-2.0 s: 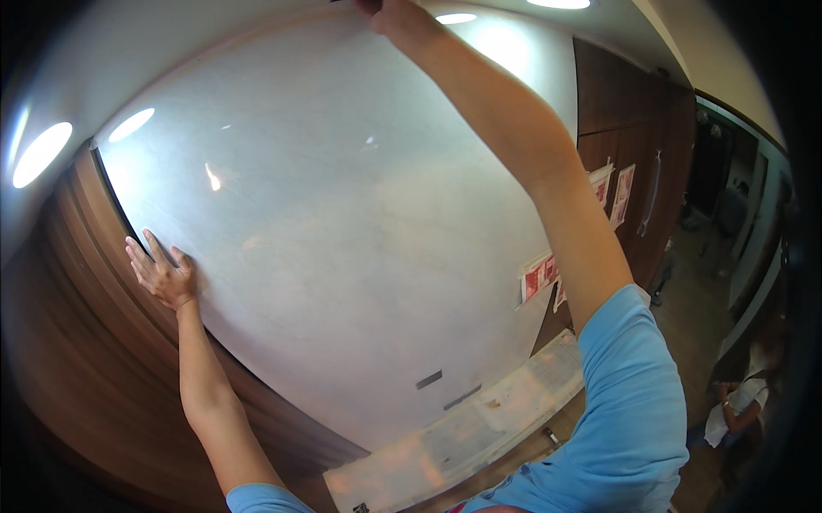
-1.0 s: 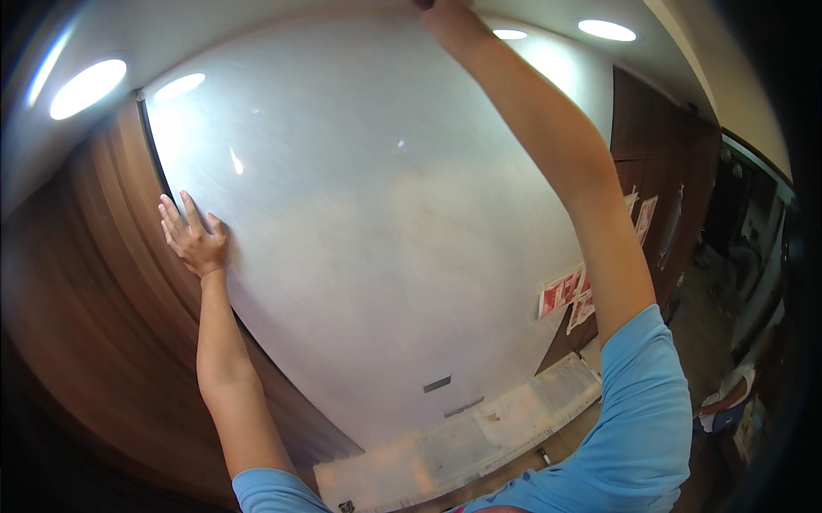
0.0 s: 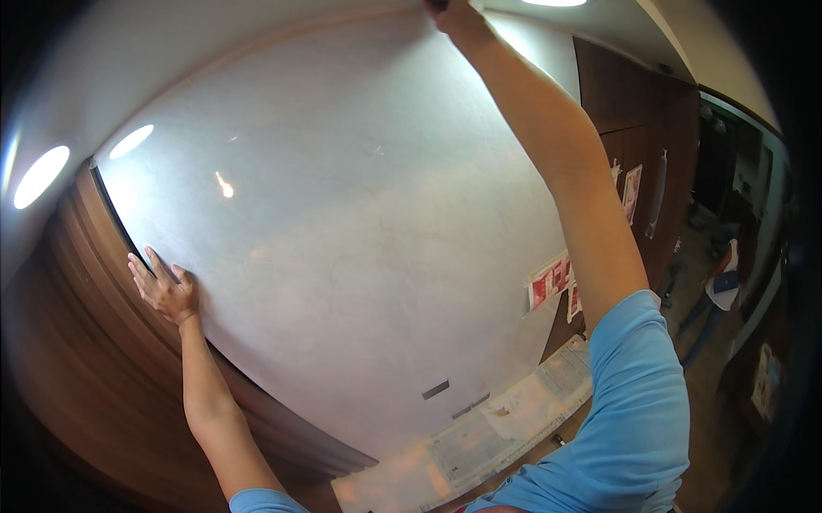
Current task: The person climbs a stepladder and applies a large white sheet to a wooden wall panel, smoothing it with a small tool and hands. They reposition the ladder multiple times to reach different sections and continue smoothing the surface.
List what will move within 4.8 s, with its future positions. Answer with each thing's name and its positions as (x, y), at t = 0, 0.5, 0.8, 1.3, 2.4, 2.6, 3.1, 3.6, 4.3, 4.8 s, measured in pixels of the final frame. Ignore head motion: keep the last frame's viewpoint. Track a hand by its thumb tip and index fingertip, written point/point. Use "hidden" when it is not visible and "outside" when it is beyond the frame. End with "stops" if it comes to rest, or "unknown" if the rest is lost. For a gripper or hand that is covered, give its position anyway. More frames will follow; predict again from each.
flat metal scraper blade: (434, 5) (372, 9) hidden hidden hidden (259, 42) hidden hidden (433, 244) (324, 266)
left hand: (170, 264)/(146, 244) (172, 264)/(146, 243) (173, 264)/(148, 243) (174, 263)/(148, 243) (173, 265)/(148, 244) (174, 265)/(149, 245) (176, 261)/(150, 241) (174, 261)/(149, 241) (177, 241)/(152, 229) (289, 205)/(324, 205)
right hand: (431, 2)/outside outside outside/(278, 11) outside/(327, 0) outside (297, 7)/(280, 10) outside/(300, 1) outside (428, 232)/(404, 226) (332, 260)/(307, 245)

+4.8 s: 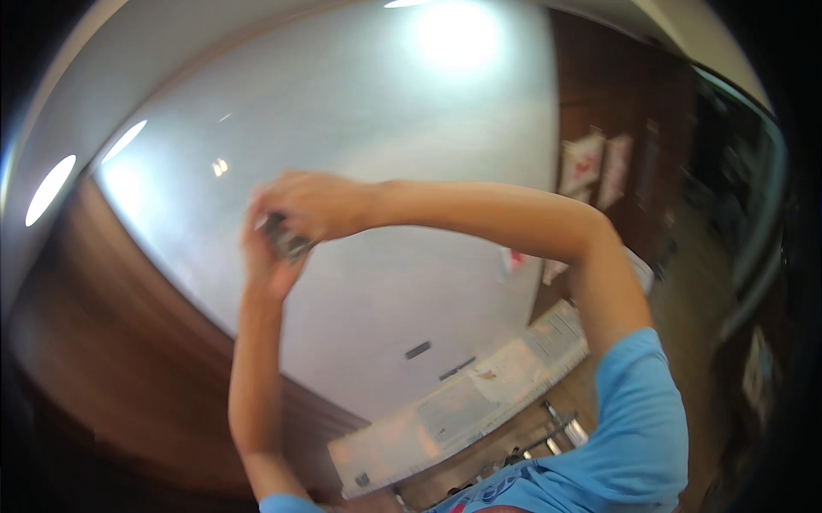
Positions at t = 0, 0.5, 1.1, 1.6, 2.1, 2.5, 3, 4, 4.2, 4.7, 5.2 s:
flat metal scraper blade: (283, 236) (162, 167) hidden hidden hidden hidden hidden hidden hidden (103, 136) (184, 56)
left hand: (252, 189)/(281, 186) (148, 179)/(148, 166) (104, 105)/(89, 121) (110, 92)/(94, 113) (129, 84)/(112, 109) (128, 87)/(113, 110) (121, 92)/(106, 116) (157, 61)/(133, 89) (124, 85)/(106, 112) (74, 148)/(68, 172) (204, 32)/(177, 61)
right hand: (289, 230)/(269, 220) (303, 115)/(299, 80) (318, 114)/(307, 89) (319, 113)/(308, 90) (322, 113)/(310, 90) (324, 111)/(309, 91) (323, 111)/(310, 90) (326, 114)/(311, 94) (326, 113)/(311, 93) (326, 116)/(313, 95) (321, 121)/(312, 98)

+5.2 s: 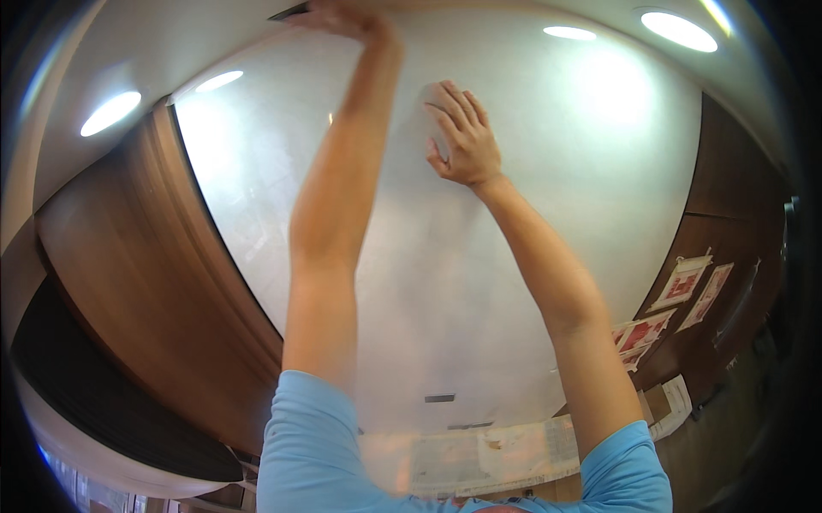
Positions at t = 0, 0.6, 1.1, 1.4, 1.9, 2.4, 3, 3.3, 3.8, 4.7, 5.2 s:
flat metal scraper blade: (290, 12) outside outside hidden hidden hidden hidden hidden hidden hidden hidden
left hand: outside/(284, 16) outside outside outside outside/(327, 6) (232, 30)/(208, 51) unknown
right hand: (433, 138)/(431, 107) (428, 142)/(428, 102) (435, 141)/(431, 112) (437, 138)/(430, 111) (441, 137)/(435, 108) (446, 132)/(436, 108) stops

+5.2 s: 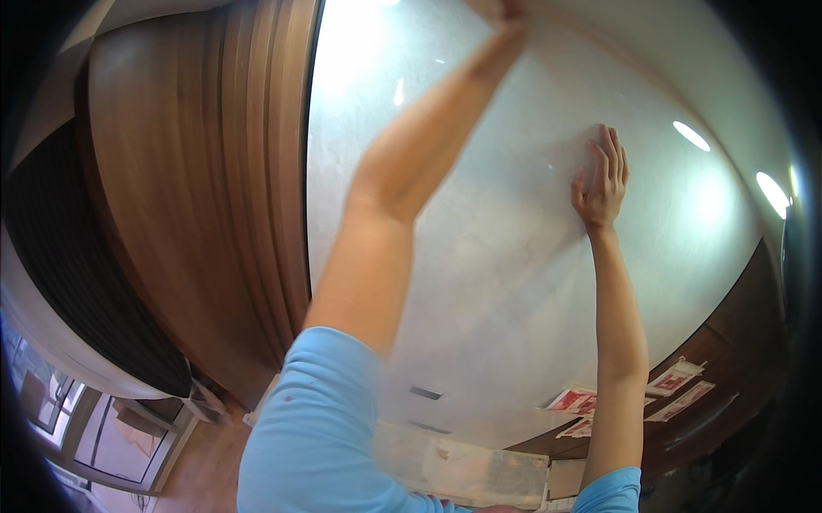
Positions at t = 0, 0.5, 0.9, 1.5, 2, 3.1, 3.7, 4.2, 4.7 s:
flat metal scraper blade: hidden (565, 27) (411, 391) (352, 512) outside outside outside outside outside
left hand: outside (588, 31)/(551, 14) (391, 425)/(405, 400) (344, 508)/(352, 501) outside outside outside outside outside
right hand: (588, 168)/(593, 141) (584, 168)/(595, 140) (572, 172)/(587, 141) outside/(364, 502) outside outside outside outside outside

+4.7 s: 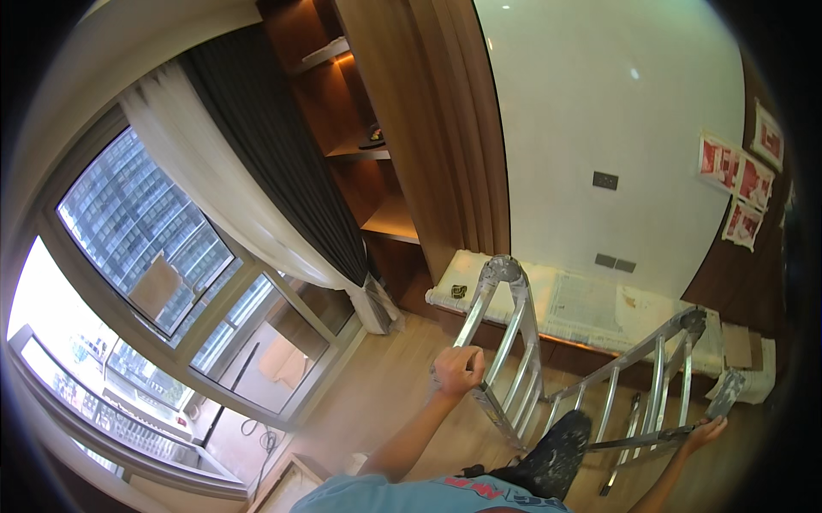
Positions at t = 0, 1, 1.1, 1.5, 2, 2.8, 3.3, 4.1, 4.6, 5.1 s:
flat metal scraper blade: (726, 392) (699, 367) (656, 355) (543, 351) (545, 363) (548, 369) (500, 362) (477, 363) (450, 347) (453, 338)
aluminium folding ladder: (565, 398) (560, 397) (549, 400) (543, 382) (544, 376) (532, 374) (502, 370) (482, 366) (462, 349) (463, 351)
left hand: (480, 353)/(479, 353) (434, 372)/(419, 354) (415, 382)/(401, 364) (371, 421)/(367, 407) (432, 375)/(437, 376) (474, 339)/(480, 354) (423, 310)/(428, 318) (479, 249)/(478, 278) (436, 225)/(441, 251) (214, 210)/(217, 216)
right hand: (721, 417)/(721, 414) (690, 394)/(688, 389) (649, 385)/(645, 379) (542, 371)/(538, 366) (546, 385)/(535, 392) (543, 394)/(528, 396) (494, 381)/(482, 380) (467, 381)/(449, 382) (441, 366)/(427, 365) (443, 359)/(432, 358)

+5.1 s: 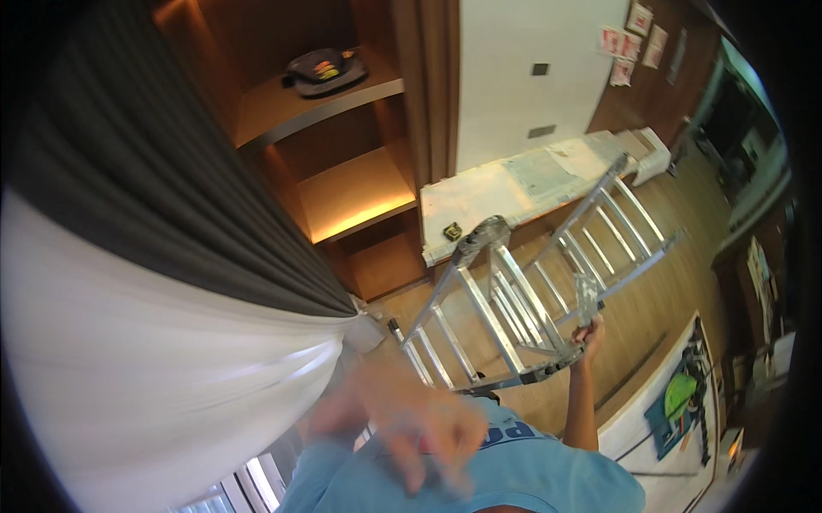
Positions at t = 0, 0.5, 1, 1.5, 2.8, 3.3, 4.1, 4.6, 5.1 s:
flat metal scraper blade: (587, 299) (579, 293) (585, 292) (589, 295) (591, 294) (601, 297) (592, 313) (576, 320) (571, 328)
aluminium folding ladder: (527, 295) (519, 299) (525, 301) (529, 300) (538, 307) (536, 306) (535, 314) stops
left hand: (402, 491)/(454, 485) outside/(398, 507) outside unknown
right hand: (596, 316)/(588, 322) (589, 313)/(581, 317) (596, 313)/(587, 318) (600, 314)/(592, 321) (604, 313)/(599, 316) (611, 317)/(605, 318) (601, 333)/(595, 336) (587, 338)/(586, 342) (581, 346)/(584, 348)

